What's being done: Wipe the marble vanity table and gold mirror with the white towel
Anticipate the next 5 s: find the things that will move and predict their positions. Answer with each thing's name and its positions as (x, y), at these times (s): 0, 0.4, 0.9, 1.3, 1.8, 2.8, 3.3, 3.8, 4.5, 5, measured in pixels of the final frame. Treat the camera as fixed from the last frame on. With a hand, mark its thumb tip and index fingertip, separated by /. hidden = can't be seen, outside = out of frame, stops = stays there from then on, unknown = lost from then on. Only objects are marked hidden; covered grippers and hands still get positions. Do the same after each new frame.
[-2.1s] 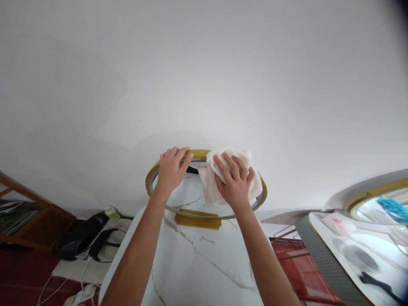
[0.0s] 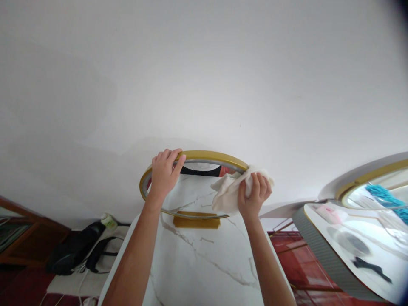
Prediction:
white towel: (242, 190) (221, 178) (221, 185) (238, 191) (248, 185) (253, 186) (249, 198) (253, 193) (251, 206) (256, 188)
left hand: (185, 158)/(183, 152) (185, 157)/(184, 152) (185, 157)/(184, 152) (187, 160)/(189, 149) (226, 172)/(236, 158) stops
right hand: (244, 184)/(253, 174) (208, 178)/(205, 163) (210, 187)/(207, 177) (236, 192)/(239, 183) (245, 181)/(249, 167) (247, 184)/(250, 170) (253, 196)/(261, 187) (254, 192)/(257, 180) (258, 203)/(264, 194) (245, 187)/(245, 175)

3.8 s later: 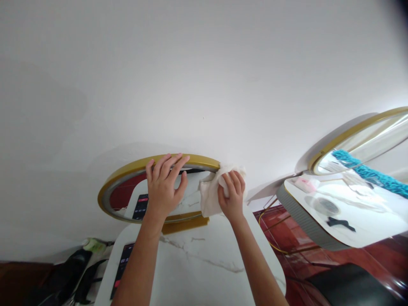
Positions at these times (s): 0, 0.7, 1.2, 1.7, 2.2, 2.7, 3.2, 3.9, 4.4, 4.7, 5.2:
white towel: (222, 190) (226, 201) (222, 184) (224, 193) (225, 208) (230, 204) (225, 213) (226, 205) (218, 238) (210, 245) (200, 247)
left hand: (185, 173)/(189, 158) (185, 173)/(190, 159) (185, 173)/(190, 159) (186, 172)/(190, 158) (191, 174)/(191, 158) (222, 209)/(230, 203) (210, 206)/(215, 199) (208, 210)/(212, 204) (182, 231)/(181, 226) (171, 228)/(169, 221) (169, 227)/(168, 221)
right hand: (223, 187)/(223, 175) (232, 195)/(236, 185) (213, 185)/(208, 172) (223, 190)/(225, 180) (230, 202)/(234, 192) (232, 202)/(236, 192) (227, 211)/(226, 200) (228, 206)/(228, 194) (215, 229)/(212, 212) (203, 236)/(197, 218) (194, 238)/(184, 223)

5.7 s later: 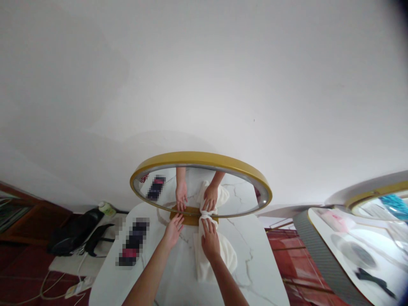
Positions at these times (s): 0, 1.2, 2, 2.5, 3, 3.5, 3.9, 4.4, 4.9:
white towel: (213, 249) (210, 248) (213, 250) (199, 246) (213, 249) (200, 244) (205, 249) (199, 246) (200, 246)
left hand: (180, 219)/(180, 212) (170, 216)/(175, 211) stops
right hand: (209, 238)/(204, 219) (202, 236)/(195, 219) (209, 240)/(203, 220) (194, 235)/(185, 219) (210, 237)/(200, 219) (196, 232)/(187, 215) (197, 241)/(197, 222) (197, 234)/(191, 217) (199, 235)/(192, 218)

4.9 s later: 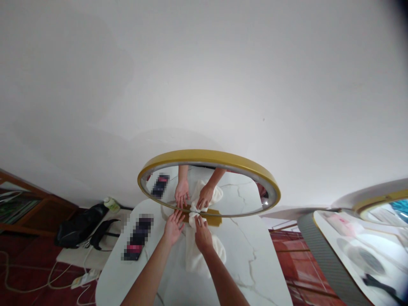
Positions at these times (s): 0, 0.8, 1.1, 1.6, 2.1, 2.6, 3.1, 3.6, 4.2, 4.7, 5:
white towel: (204, 245) (202, 245) (212, 249) (201, 245) (223, 252) (227, 247) (229, 248) (225, 248) (230, 249) (194, 234) (178, 216)
left hand: (175, 214)/(179, 208) (176, 214)/(180, 209) (176, 214)/(180, 208) (177, 214)/(180, 208) (180, 215)/(183, 210) (199, 214)/(204, 213) (197, 214)/(203, 213) (197, 214)/(203, 213) (181, 219)/(184, 215) (144, 202)/(141, 194) (145, 194)/(140, 183)
right hand: (202, 233)/(195, 216) (199, 233)/(194, 216) (207, 233)/(205, 217) (193, 231)/(190, 215) (217, 236)/(213, 219) (223, 236)/(214, 219) (225, 237)/(217, 219) (220, 235)/(212, 218) (225, 238)/(220, 219) (193, 226)/(182, 210) (169, 211)/(159, 198)

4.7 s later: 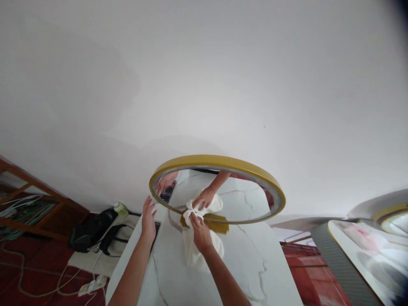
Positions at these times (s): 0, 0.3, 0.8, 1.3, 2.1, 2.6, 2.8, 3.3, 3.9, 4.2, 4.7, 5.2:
white towel: (201, 239) (186, 219) (180, 220) (171, 211) (169, 209) (178, 226) (172, 216) (179, 232) (177, 227) (175, 226) (177, 231) (175, 231)
left hand: (154, 205)/(151, 197) (156, 196)/(151, 186) (149, 196)/(152, 188) (147, 196)/(151, 189) (147, 197)/(151, 189) (148, 196)/(151, 188) (147, 196)/(151, 188) (148, 195)/(151, 187) (154, 232)/(155, 229) (153, 228)/(153, 221) (148, 202)/(151, 194) (149, 202)/(151, 193)
right hand: (200, 231)/(189, 215) (178, 214)/(168, 201) (168, 212)/(158, 200) (165, 205)/(155, 191) (165, 204)/(156, 188) (172, 214)/(160, 202) (167, 209)/(155, 195) (175, 218)/(164, 208) (174, 217)/(162, 204) (171, 215)/(159, 201) (175, 219)/(163, 206) (173, 219)/(161, 205)

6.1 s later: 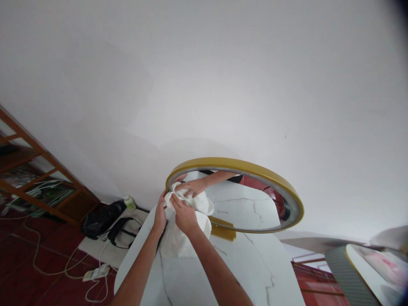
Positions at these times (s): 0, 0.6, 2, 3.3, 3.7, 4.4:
white towel: (184, 226) (191, 233) (192, 219) (189, 206) (191, 223) (189, 213)
left hand: (163, 198)/(166, 190) (164, 196)/(165, 188) (164, 187)/(166, 178) stops
right hand: (181, 213)/(171, 198) (196, 221)/(186, 203) (186, 206)/(175, 193) (187, 201)/(179, 182) (186, 210)/(174, 196) (185, 206)/(175, 190)

